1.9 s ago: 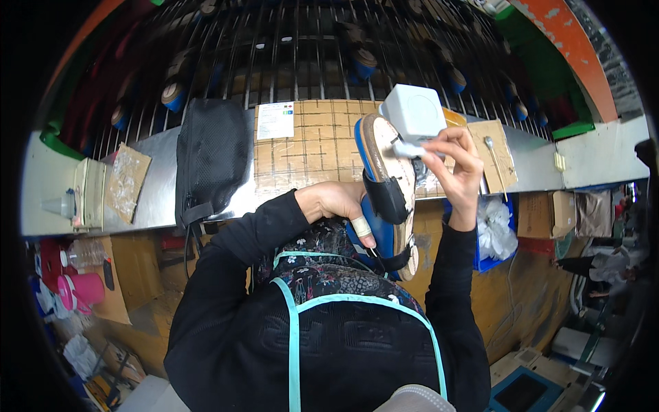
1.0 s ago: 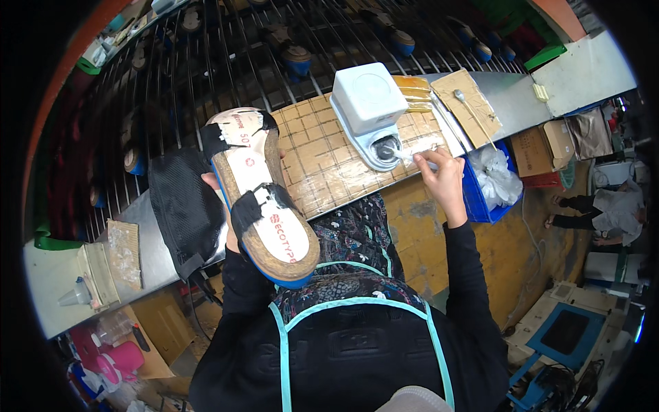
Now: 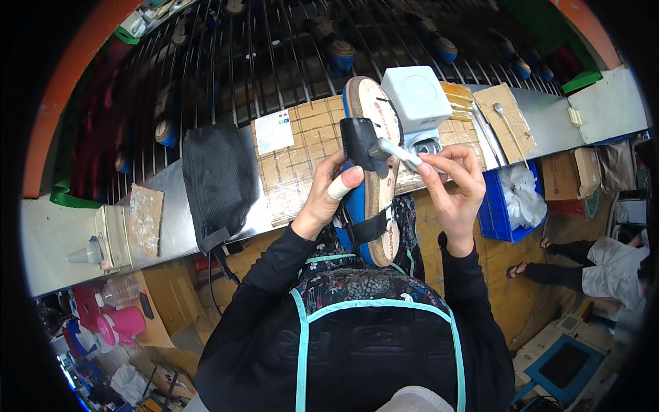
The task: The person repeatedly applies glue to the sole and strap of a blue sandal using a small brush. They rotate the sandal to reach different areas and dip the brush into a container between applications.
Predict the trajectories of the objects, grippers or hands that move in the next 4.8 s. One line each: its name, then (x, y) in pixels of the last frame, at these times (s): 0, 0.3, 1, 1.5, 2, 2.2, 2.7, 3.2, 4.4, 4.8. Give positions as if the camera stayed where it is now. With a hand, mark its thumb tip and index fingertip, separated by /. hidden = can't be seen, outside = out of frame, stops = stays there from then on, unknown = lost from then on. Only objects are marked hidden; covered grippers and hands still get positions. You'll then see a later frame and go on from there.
black-strapped sandal on blue last: (371, 171) (372, 174) (376, 171) (375, 172) (371, 173) (368, 170) (361, 157) (359, 149) (345, 157) (347, 157)
small white glue brush: (406, 158) (406, 136) (417, 150) (413, 174) (405, 155) (405, 152) (403, 170) (407, 183) (406, 192) (409, 192)
left hand: (358, 171)/(368, 154) (367, 180)/(370, 156) (363, 154)/(377, 151) (346, 134)/(379, 137) (351, 145)/(372, 149) (349, 145)/(368, 149) (338, 127)/(361, 126) (334, 114)/(360, 112) (332, 135)/(332, 123) (330, 127)/(338, 120)
right hand: (418, 167)/(423, 155) (419, 148)/(423, 136) (430, 160)/(436, 145) (424, 181)/(427, 170) (418, 169)/(424, 157) (419, 167)/(428, 154) (413, 181)/(420, 167) (413, 194)/(423, 180) (417, 202)/(421, 191) (415, 199)/(418, 185)

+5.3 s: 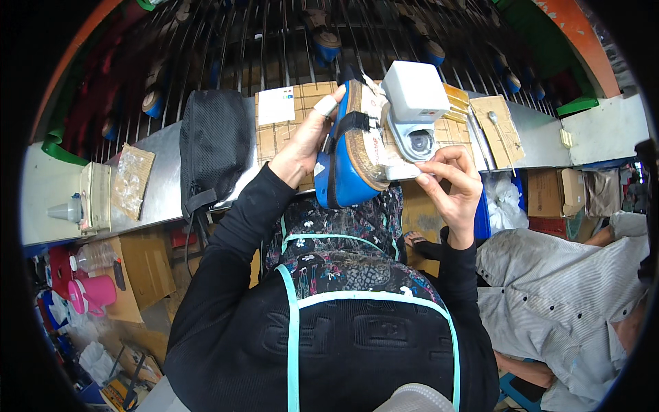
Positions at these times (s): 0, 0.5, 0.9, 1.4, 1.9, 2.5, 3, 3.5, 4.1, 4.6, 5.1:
black-strapped sandal on blue last: (352, 142) (347, 179) (368, 211) (374, 223) (359, 147) (360, 139) (336, 122) (314, 109) (255, 42) (205, 48) (201, 66)
small white glue brush: (411, 171) (380, 169) (376, 180) (387, 193) (394, 168) (427, 88) (375, 128) (365, 137) (382, 144) (384, 147) (364, 113)
left hand: (341, 90)/(360, 99) (350, 151)/(381, 167) (364, 177)/(406, 224) (380, 190)/(420, 245) (319, 107)/(378, 119) (314, 120)/(359, 119) (312, 93)/(341, 102) (300, 81)/(322, 92) (233, 52)/(266, 38) (187, 59)/(196, 56) (274, 59)/(285, 55)
right hand: (414, 176)/(418, 163) (392, 169)/(390, 152) (389, 178)/(383, 162) (403, 191)/(398, 173) (412, 181)/(417, 167) (434, 103)/(442, 93) (387, 138)/(392, 126) (372, 144)/(374, 132) (389, 147)/(381, 143) (387, 151)/(377, 149) (373, 109)/(359, 122)

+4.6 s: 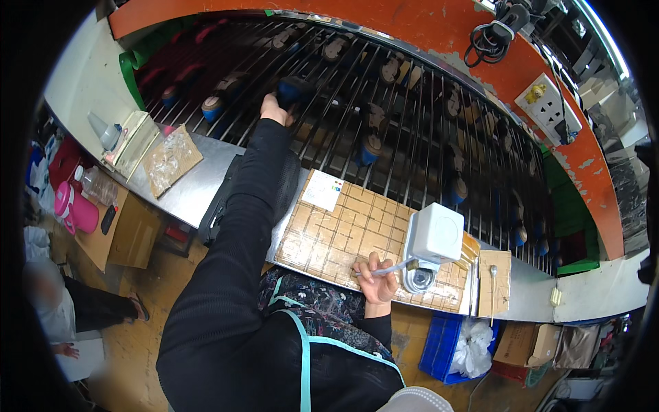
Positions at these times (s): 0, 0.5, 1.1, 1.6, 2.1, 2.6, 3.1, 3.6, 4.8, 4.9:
black-strapped sandal on blue last: (291, 93) (277, 109) stops
black-strapped sandal on blue last: (372, 144) (372, 144) (375, 135) (374, 193) (323, 201) (311, 206) (356, 242) (390, 255) (380, 270) (380, 270)
small white glue brush: (391, 269) (389, 234) (420, 221) (448, 209) (432, 295) (427, 287) (420, 298) (425, 278) (443, 262) (444, 261)
left hand: (272, 92)/(280, 94) (341, 146)/(351, 145) (350, 153)/(364, 164) (359, 178)/(379, 179) (325, 244)/(317, 150) (321, 209)/(283, 159) (361, 236)/(350, 199) (391, 253)/(397, 245) (381, 271)/(388, 270) (382, 270)/(389, 269)
right hand: (392, 273)/(385, 268) (398, 233)/(382, 240) (366, 144)/(393, 143) (412, 212)/(432, 216) (434, 303)/(436, 305) (431, 295)/(434, 296) (425, 300)/(418, 303) (424, 289)/(436, 282) (443, 275)/(457, 269) (443, 274)/(457, 269)

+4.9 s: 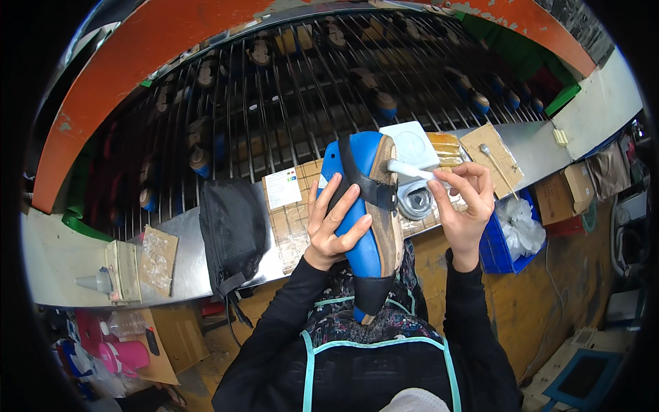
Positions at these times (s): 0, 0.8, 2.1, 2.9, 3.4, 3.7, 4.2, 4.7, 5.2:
black-strapped sandal on blue last: (366, 220) (366, 211) (346, 200) (341, 198) (337, 194) (341, 191) (328, 184) (324, 181) (330, 170)
small white glue brush: (419, 173) (420, 181) (394, 189) (399, 203) (397, 227) (404, 208) (389, 230) (389, 208) (399, 225)
left hand: (370, 218)/(370, 215) (368, 206)/(370, 201) (350, 195)/(356, 192) (343, 187)/(348, 184) (337, 180)/(340, 173) (339, 177)/(336, 165) (332, 175)/(314, 156) (326, 170)/(315, 151) (325, 160)/(316, 135)
right hand: (428, 185)/(436, 171) (430, 194)/(436, 179) (412, 201)/(418, 185) (411, 210)/(413, 197) (403, 234)/(408, 221) (405, 220)/(410, 209) (395, 240)/(396, 229) (396, 218)/(402, 206) (404, 233)/(409, 222)

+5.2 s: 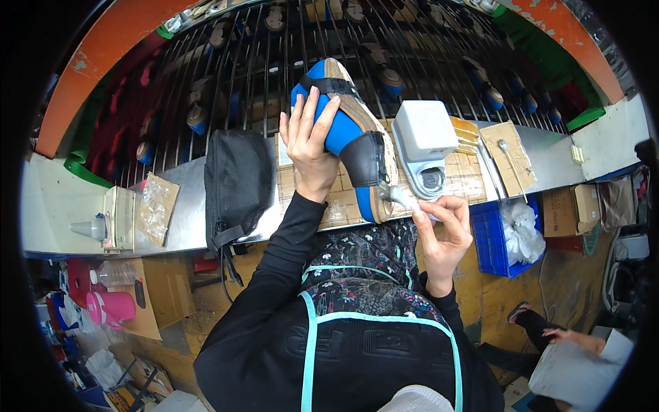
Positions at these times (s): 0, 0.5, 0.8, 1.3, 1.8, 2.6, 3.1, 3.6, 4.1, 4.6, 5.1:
black-strapped sandal on blue last: (348, 136) (350, 137) (348, 133) (383, 144) (405, 152) (404, 206) (360, 189) (324, 188) (380, 186) (375, 190) (373, 190)
small white glue brush: (411, 203) (413, 192) (412, 190) (427, 182) (438, 163) (435, 187) (452, 189) (453, 194) (439, 174) (409, 166) (406, 160)
left hand: (344, 126)/(339, 98) (340, 128)/(340, 98) (339, 128)/(337, 98) (368, 143)/(363, 108) (397, 203)/(393, 157) (394, 258)/(411, 228) (333, 205)/(363, 166) (301, 166)/(355, 164) (355, 160)/(381, 166) (366, 188)/(371, 176) (360, 181)/(371, 177)
right hand: (414, 212)/(421, 201) (419, 206)/(426, 196) (417, 202)/(425, 190) (427, 190)/(436, 178) (438, 173)/(446, 160) (434, 192)/(438, 178) (459, 197)/(462, 194) (459, 193)/(459, 199) (449, 185)/(454, 176) (418, 176)/(424, 166) (417, 170)/(422, 158)

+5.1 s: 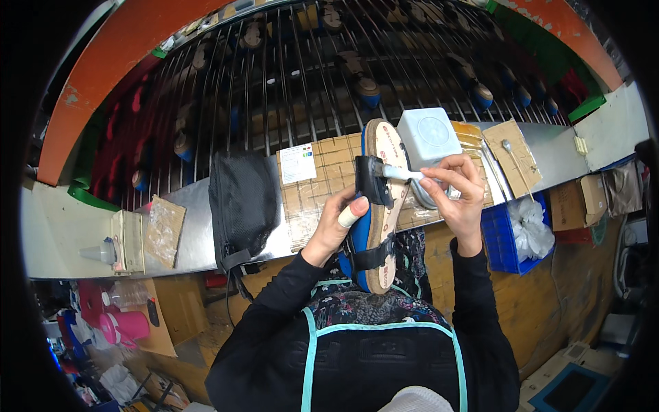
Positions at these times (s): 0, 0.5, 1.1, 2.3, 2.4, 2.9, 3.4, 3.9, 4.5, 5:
black-strapped sandal on blue last: (378, 206) (382, 208) (369, 209) (366, 194) (372, 196) (351, 203) (343, 204) (348, 202) (358, 198) (364, 219)
small white glue brush: (409, 174) (426, 171) (400, 192) (410, 234) (417, 228) (410, 242) (395, 227) (405, 232) (412, 224) (399, 234)
left hand: (363, 200)/(375, 192) (358, 177)/(386, 184) (352, 190)/(369, 188) (350, 166)/(363, 164) (356, 171)/(370, 170) (335, 182)/(342, 175) (334, 189)/(333, 175) (329, 172)/(343, 172) (344, 166)/(358, 167) (346, 181)/(373, 185)
right hand: (420, 183)/(424, 171) (433, 187)/(435, 176) (411, 205)/(417, 195) (420, 236)/(424, 223) (426, 223)/(430, 209) (417, 247)/(418, 237) (405, 236)/(409, 226) (412, 237)/(414, 226) (421, 229)/(422, 216) (406, 236)/(407, 223)

